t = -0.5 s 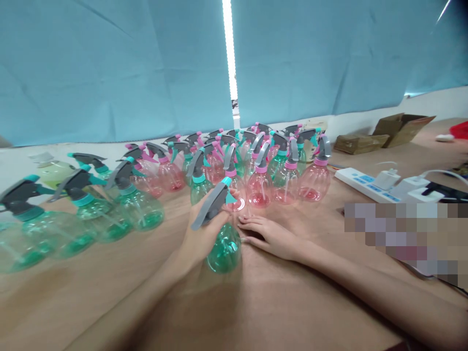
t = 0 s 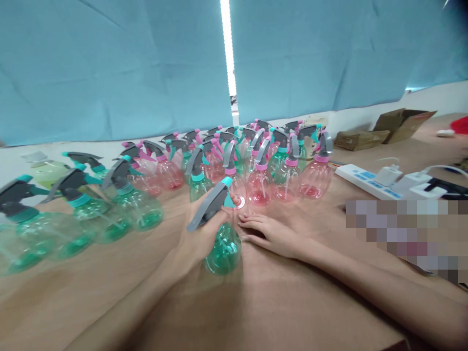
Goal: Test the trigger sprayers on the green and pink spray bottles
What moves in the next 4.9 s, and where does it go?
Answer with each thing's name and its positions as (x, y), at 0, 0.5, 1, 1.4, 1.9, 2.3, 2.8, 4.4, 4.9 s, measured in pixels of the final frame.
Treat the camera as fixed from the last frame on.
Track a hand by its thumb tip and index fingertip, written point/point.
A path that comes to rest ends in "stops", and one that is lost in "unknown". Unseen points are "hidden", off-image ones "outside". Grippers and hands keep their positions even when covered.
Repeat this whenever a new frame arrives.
left hand: (228, 210)/(223, 215) (226, 210)/(228, 210) (227, 208)/(226, 209) (227, 211)/(223, 210) (228, 211)/(227, 206) (229, 208)/(225, 205) (230, 209)/(230, 201) (224, 213)/(221, 216) (224, 211)/(224, 214)

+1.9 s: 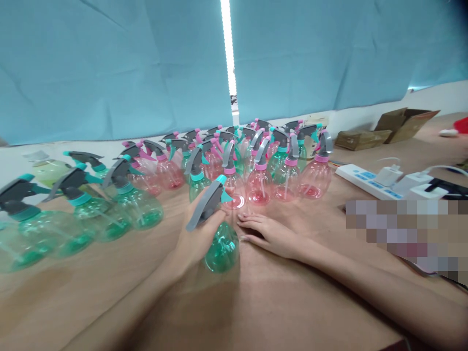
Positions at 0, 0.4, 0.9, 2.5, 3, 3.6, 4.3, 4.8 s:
left hand: (225, 211)/(225, 206) (227, 208)/(223, 205) (228, 208)/(228, 201) (222, 212)/(218, 216) (221, 211)/(222, 214) (224, 210)/(222, 215) (224, 210)/(227, 207) (225, 210)/(230, 199)

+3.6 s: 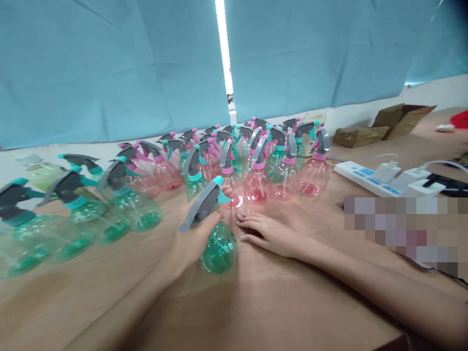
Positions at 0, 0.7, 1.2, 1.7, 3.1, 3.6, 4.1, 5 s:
left hand: (222, 211)/(220, 216) (222, 210)/(225, 207) (223, 210)/(228, 199) (219, 214)/(212, 215) (220, 211)/(219, 208) (219, 211)/(219, 213) (220, 211)/(226, 208) (219, 211)/(222, 210)

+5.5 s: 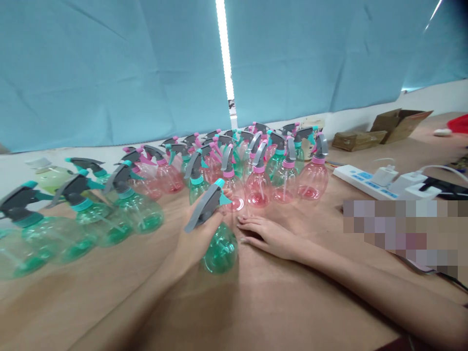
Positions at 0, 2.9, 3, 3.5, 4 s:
green spray bottle: (216, 232) (168, 198) stops
left hand: (224, 209)/(226, 209) (176, 200)/(162, 188) (170, 204)/(153, 188) (180, 201)/(159, 198) (179, 205)/(156, 200)

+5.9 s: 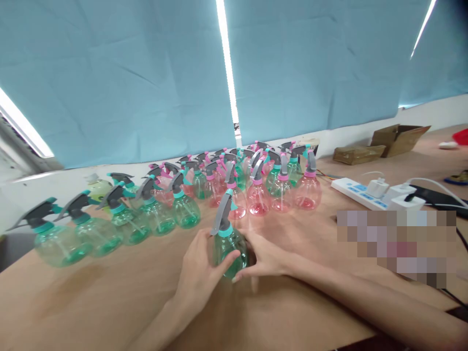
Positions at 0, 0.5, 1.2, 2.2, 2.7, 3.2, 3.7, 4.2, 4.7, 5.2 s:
green spray bottle: (228, 241) (231, 239) (219, 240) stops
left hand: (233, 247)/(219, 233) (240, 215)/(236, 203) (225, 223)/(229, 211) (226, 221)/(228, 212) (225, 221)/(226, 219) (224, 220)/(224, 220) (225, 220)/(225, 221) (226, 219)/(226, 216) (226, 220)/(231, 208) (225, 223)/(227, 216)
right hand: (237, 286)/(226, 235) (239, 287)/(226, 229) (248, 227)/(243, 230) (250, 230)/(251, 236) (249, 237)/(244, 237) (247, 239)/(241, 233) stops

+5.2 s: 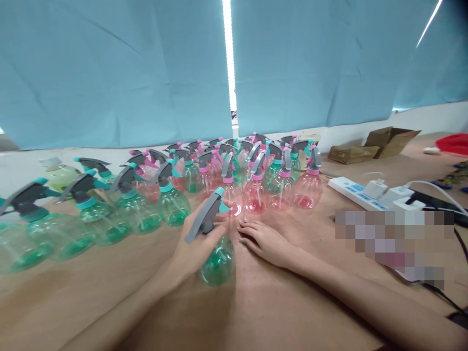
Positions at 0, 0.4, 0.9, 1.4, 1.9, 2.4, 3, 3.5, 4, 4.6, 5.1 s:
green spray bottle: (214, 244) (213, 243) (213, 243) (213, 241) (213, 240) (221, 250) (216, 236) (216, 234) (216, 238) stops
left hand: (222, 225)/(225, 217) (219, 226)/(224, 223) (221, 224)/(217, 226) (219, 224)/(221, 221) (223, 223)/(227, 203) (237, 237)/(235, 211) (236, 218)/(225, 211) (225, 211)/(220, 215) (223, 216)/(228, 207) (222, 217)/(217, 221) (221, 217)/(221, 219)

